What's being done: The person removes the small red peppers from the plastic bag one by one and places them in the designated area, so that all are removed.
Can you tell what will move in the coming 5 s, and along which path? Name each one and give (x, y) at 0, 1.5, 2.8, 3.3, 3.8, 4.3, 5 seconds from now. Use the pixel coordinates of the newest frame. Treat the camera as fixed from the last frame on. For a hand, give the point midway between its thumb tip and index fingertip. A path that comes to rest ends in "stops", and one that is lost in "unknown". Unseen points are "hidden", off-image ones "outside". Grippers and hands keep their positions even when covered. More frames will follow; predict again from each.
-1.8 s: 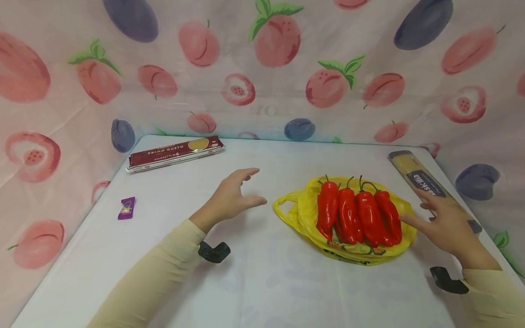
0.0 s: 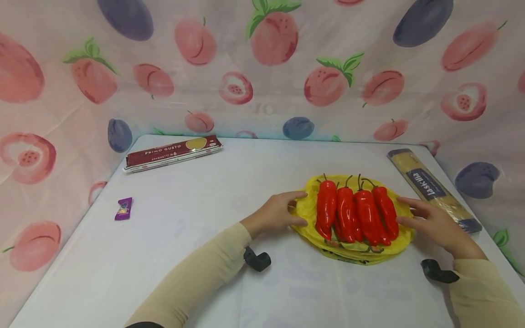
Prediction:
yellow plastic bag: (353, 220) (350, 200) stops
small red pepper: (326, 209) (326, 209) (325, 188) (325, 188) (326, 182) (313, 172) (262, 166)
left hand: (309, 209) (306, 187) (331, 181) (332, 181) (331, 180) (316, 168) (266, 162)
right hand: (395, 206) (391, 189) (393, 194) stops

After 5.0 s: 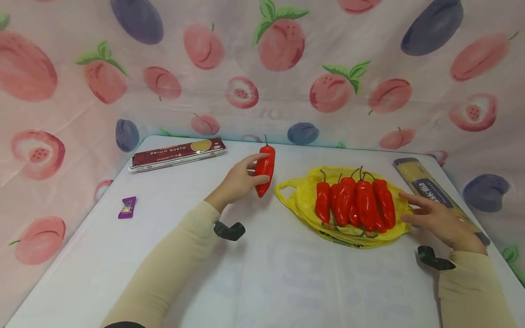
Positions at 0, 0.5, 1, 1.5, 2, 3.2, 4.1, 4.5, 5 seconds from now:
small red pepper: (264, 170) (232, 173) (209, 180) (199, 186) (193, 186) stops
left hand: (269, 167) (236, 169) (215, 174) (205, 180) (199, 180) (193, 176) (258, 170) (288, 178) (319, 187)

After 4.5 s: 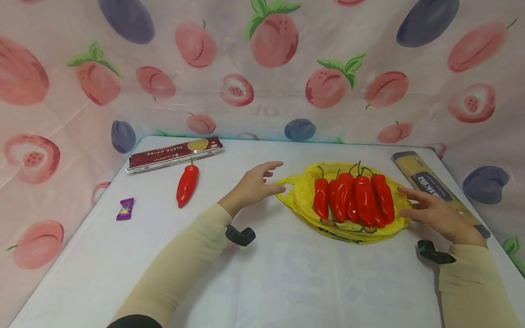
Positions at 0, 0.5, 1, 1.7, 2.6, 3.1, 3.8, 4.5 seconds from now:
small red pepper: (344, 197) (344, 197) (344, 197) (346, 197) (349, 200) (348, 200) (346, 197) (334, 187)
left hand: (285, 175) (317, 184) (341, 193) (351, 197) (359, 203) (357, 202) (355, 201) (341, 182)

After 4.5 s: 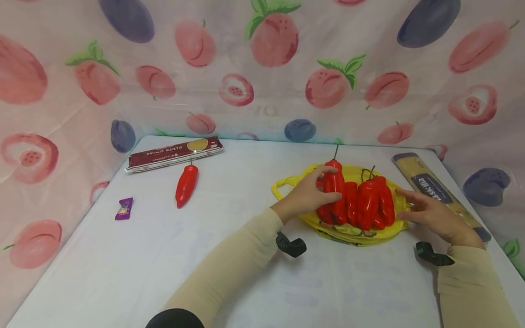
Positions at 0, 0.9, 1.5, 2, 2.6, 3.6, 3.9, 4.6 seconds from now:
small red pepper: (334, 188) (280, 175) (248, 180) (224, 185) (214, 190) (210, 189) stops
left hand: (340, 183) (284, 171) (252, 177) (229, 182) (221, 186) (215, 187) (214, 186) (215, 179)

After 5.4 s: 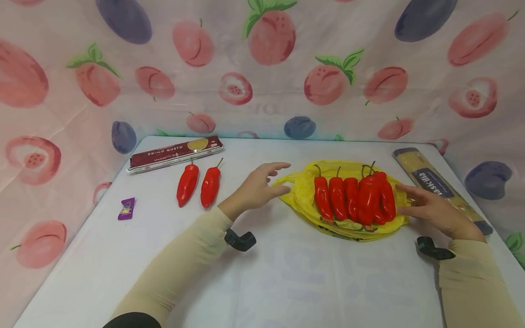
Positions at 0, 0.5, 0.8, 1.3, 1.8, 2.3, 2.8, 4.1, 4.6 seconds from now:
small red pepper: (368, 199) (368, 199) (368, 199) (367, 201) (369, 201) (372, 203) (374, 203) (357, 186) (332, 176)
left hand: (291, 177) (336, 196) (354, 196) (374, 197) (377, 200) (382, 205) (383, 210) (368, 186) (343, 176)

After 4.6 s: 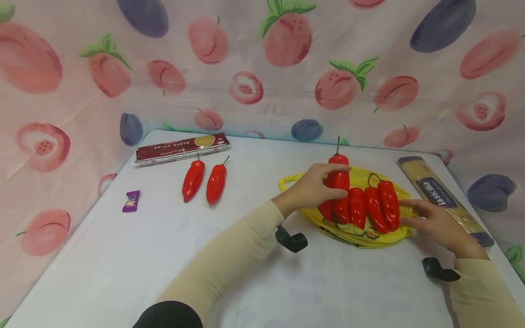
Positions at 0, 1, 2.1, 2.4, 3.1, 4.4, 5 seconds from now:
small red pepper: (338, 180) (275, 174) (256, 187) (257, 189) (257, 189) (247, 187) (247, 187)
left hand: (350, 181) (282, 168) (262, 180) (265, 183) (264, 183) (255, 183) (255, 183)
right hand: (397, 209) (397, 209) (397, 209) (397, 209) (397, 208) (403, 200) (402, 204)

